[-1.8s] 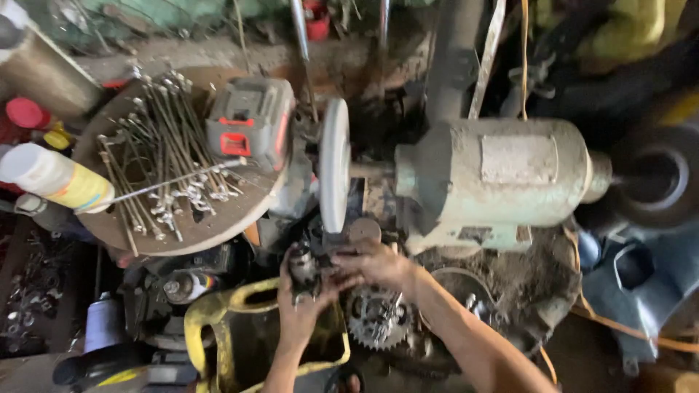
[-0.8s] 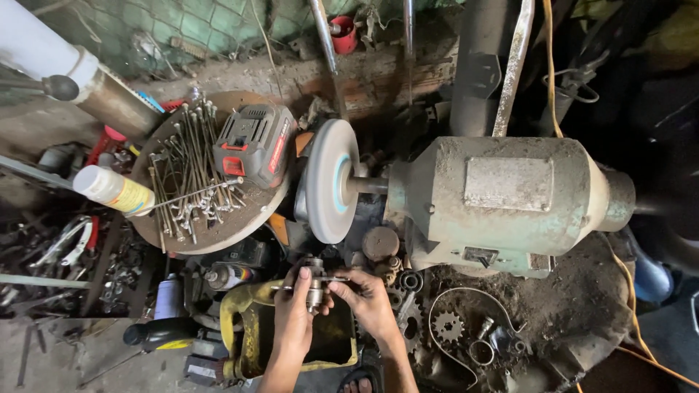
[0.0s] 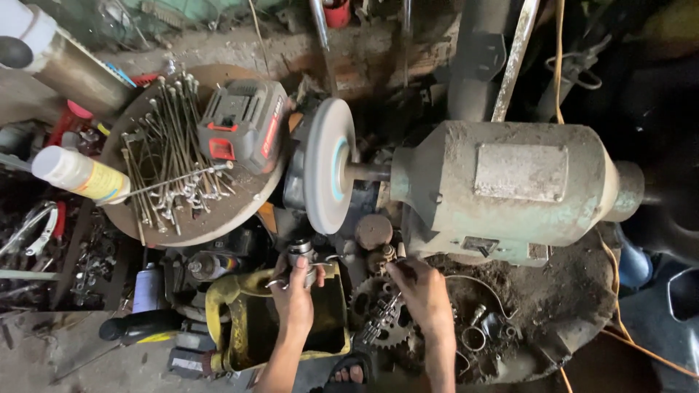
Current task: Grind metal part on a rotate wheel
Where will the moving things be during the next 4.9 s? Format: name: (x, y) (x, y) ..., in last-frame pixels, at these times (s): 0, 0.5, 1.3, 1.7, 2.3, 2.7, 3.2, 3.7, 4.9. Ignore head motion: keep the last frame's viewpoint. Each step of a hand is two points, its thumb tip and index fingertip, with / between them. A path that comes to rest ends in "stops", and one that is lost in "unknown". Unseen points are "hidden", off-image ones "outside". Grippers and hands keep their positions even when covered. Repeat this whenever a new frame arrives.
metal gear shift drum with forks: (303, 266) (304, 245) (314, 241) (319, 241) stops
left hand: (304, 258)/(302, 256) (301, 241)/(281, 243) (303, 226)/(281, 241) (307, 225)/(295, 231) (311, 226)/(314, 224) (311, 225)/(303, 227) (315, 224)/(316, 229) (310, 226)/(310, 236) (309, 225)/(308, 222)
right hand: (389, 268)/(394, 271) (344, 248)/(343, 243) (353, 230)/(352, 233) stops

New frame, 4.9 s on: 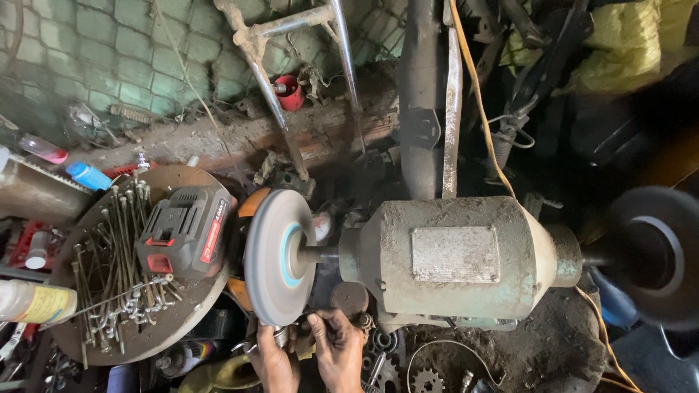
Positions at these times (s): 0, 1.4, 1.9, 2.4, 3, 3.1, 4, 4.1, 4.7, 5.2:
metal gear shift drum with forks: (278, 334) (279, 333) (279, 333) (265, 353) outside outside (266, 362) (269, 350) (279, 335) (278, 333)
left hand: (267, 316)/(267, 311) (267, 316)/(272, 314) (269, 312)/(261, 316) (259, 346)/(259, 348) outside outside (263, 359)/(272, 342) (267, 349)/(265, 328) (269, 320)/(273, 307) (268, 316)/(271, 302)
right hand: (309, 319)/(312, 323) (309, 318)/(311, 319) (310, 317)/(310, 318) (307, 340)/(306, 343) outside outside (303, 354)/(306, 355) (305, 343)/(307, 344) (310, 317)/(311, 319) (311, 312)/(312, 317)

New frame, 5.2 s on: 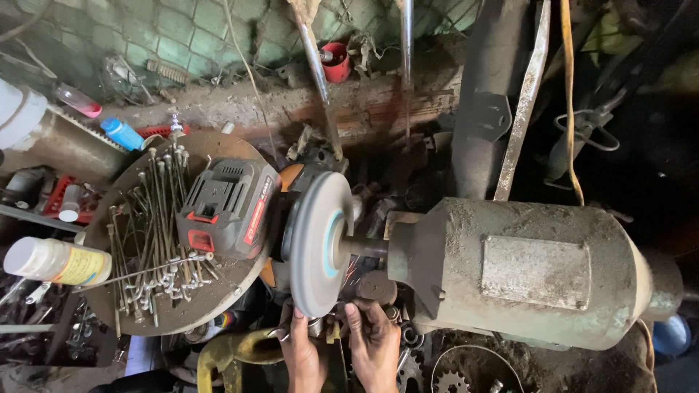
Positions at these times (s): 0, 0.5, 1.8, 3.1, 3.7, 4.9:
left hand: (302, 305)/(303, 289) (305, 301)/(292, 300) (311, 301)/(306, 292) (307, 302)/(303, 293) (309, 303)/(294, 301) (308, 300)/(294, 306)

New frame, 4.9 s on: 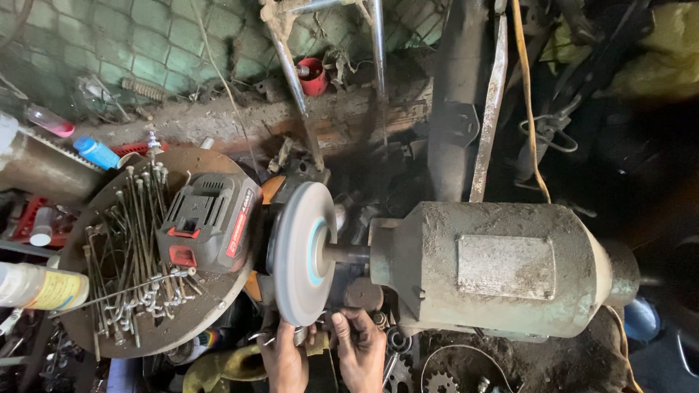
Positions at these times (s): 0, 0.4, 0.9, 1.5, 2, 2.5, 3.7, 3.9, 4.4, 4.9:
metal gear shift drum with forks: (297, 333) (259, 380) outside outside outside outside (299, 334) stops
left hand: (293, 309)/(279, 316) (279, 391)/(260, 360) unknown
right hand: (335, 316)/(333, 322) (315, 363)/(310, 369) unknown

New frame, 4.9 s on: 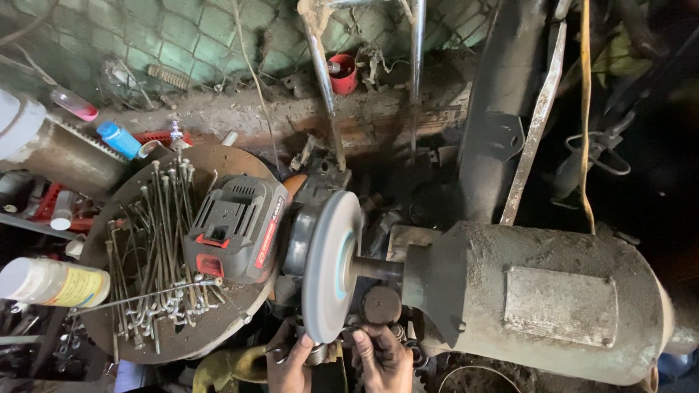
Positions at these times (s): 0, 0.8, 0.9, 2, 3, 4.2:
metal gear shift drum with forks: (313, 348) (312, 347) (312, 347) (311, 349) (310, 346) outside
left hand: (311, 333)/(310, 316) (311, 330)/(309, 321) (311, 331)/(301, 317) (311, 331)/(309, 323) (310, 331)/(308, 326) outside
right hand: (356, 334)/(355, 339) (356, 333)/(355, 336) (355, 333)/(354, 336) (354, 333)/(354, 335) (354, 332)/(352, 336) outside

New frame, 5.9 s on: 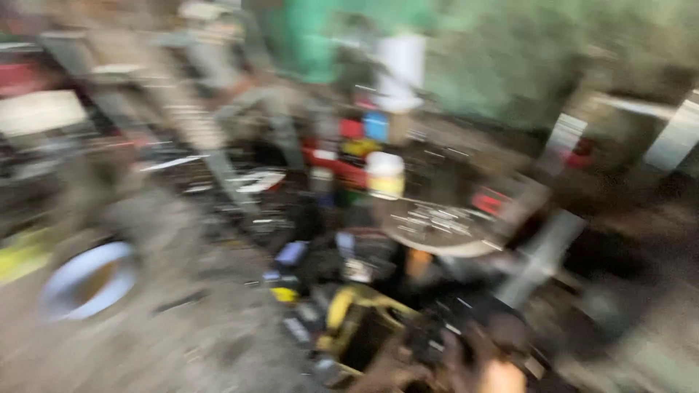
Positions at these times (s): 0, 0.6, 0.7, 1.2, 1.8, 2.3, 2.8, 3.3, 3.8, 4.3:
metal gear shift drum with forks: (437, 341) (454, 323) (458, 322) (483, 301) (489, 329) (500, 287) (509, 279) (512, 282) stops
left hand: (435, 379)/(431, 322) (466, 346)/(459, 309) (469, 344)/(463, 309) (485, 308)/(484, 292) (490, 353)/(485, 314) (500, 288)/(497, 283) (508, 276)/(504, 284) (509, 272)/(505, 287) (503, 272)/(495, 286) (503, 275)/(500, 281)
right hand: (450, 340)/(459, 335) (503, 333)/(500, 348) (508, 334)/(504, 349) (520, 336)/(512, 338) (536, 348)/(526, 349) (530, 329)/(526, 330) (539, 315)/(536, 315) stops

